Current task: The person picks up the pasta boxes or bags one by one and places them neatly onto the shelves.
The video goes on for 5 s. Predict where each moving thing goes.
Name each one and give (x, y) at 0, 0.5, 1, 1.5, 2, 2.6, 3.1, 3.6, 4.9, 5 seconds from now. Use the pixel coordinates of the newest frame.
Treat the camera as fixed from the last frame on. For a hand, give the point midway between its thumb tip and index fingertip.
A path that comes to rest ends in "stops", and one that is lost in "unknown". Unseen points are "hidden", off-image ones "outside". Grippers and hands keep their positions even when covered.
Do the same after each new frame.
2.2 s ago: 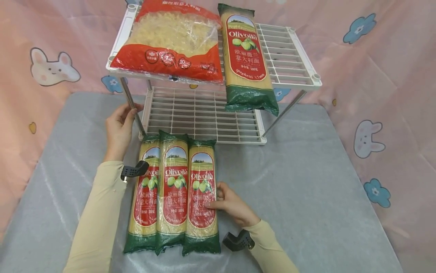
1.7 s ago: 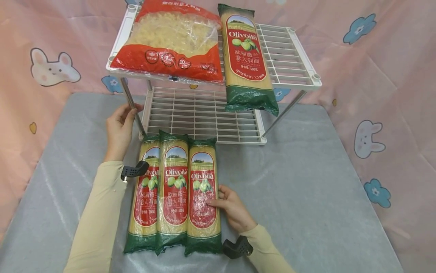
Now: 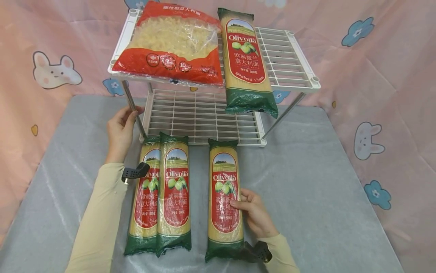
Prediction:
green and red spaghetti pack: (225, 199) (236, 198) (258, 195) (288, 190) (317, 174) (331, 138) (326, 98) (307, 71) (293, 64) (291, 65)
right hand: (235, 195) (246, 194) (271, 192) (299, 187) (330, 173) (344, 141) (338, 101) (320, 68) (306, 56) (305, 58)

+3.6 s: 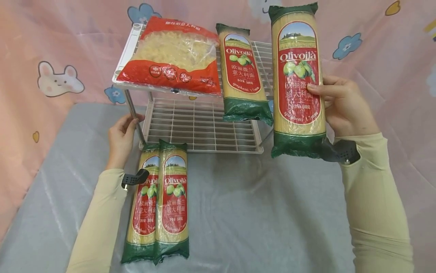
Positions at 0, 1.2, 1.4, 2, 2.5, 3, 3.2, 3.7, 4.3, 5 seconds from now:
green and red spaghetti pack: (298, 82) (286, 75) (285, 76) stops
right hand: (311, 79) (298, 67) (297, 69) (296, 78) (302, 82) (322, 85) (330, 96) (321, 133) (267, 161) (222, 184)

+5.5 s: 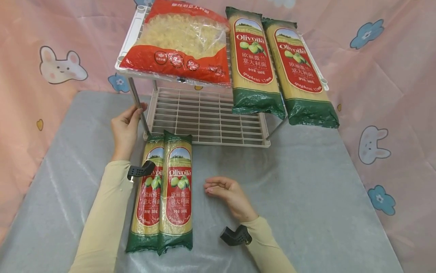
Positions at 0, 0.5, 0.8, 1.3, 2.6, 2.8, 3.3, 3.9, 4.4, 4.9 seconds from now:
green and red spaghetti pack: (177, 191) (177, 191) (177, 191) (177, 191) (181, 198) (181, 198) (182, 198) (187, 197) (200, 188) (216, 176)
right hand: (213, 185) (204, 185) (201, 185) (196, 189) (192, 193) (192, 193) (194, 195) (198, 193) (210, 185) (227, 173)

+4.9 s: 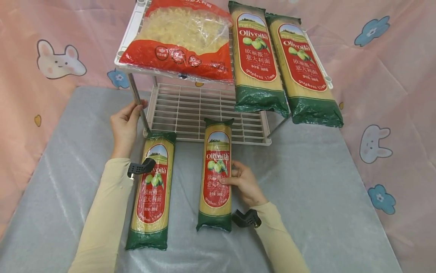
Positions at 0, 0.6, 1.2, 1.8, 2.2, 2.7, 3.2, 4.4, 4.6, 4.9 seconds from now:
green and red spaghetti pack: (217, 174) (227, 158) (228, 144) (228, 134) (228, 130) (226, 125) stops
right hand: (228, 171) (240, 154) (239, 143) (238, 130) (236, 125) (234, 119) (236, 120) (240, 127) (243, 131) (246, 138)

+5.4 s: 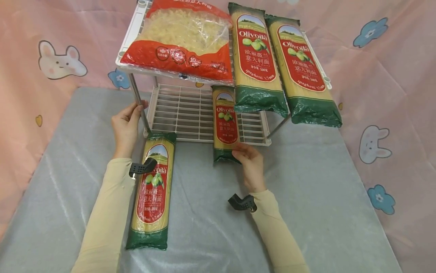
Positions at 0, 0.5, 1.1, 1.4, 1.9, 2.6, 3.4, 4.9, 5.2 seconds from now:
green and red spaghetti pack: (153, 190) (153, 190) (153, 190) (153, 190) (153, 190) (153, 190) (152, 191) (165, 189) (170, 186)
right hand: (240, 148) (202, 169) (186, 185) (183, 188) (180, 190) (173, 196) (169, 196) (178, 190) (184, 187)

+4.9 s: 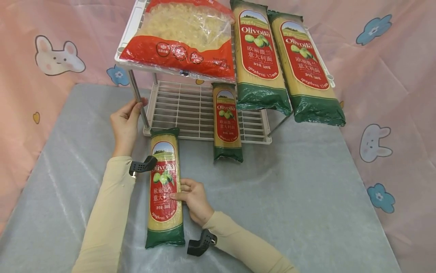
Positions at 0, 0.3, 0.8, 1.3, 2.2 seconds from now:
green and red spaghetti pack: (165, 187) (170, 185) (179, 170) (181, 155) hidden
right hand: (178, 188) (184, 185) (192, 171) (195, 156) unknown

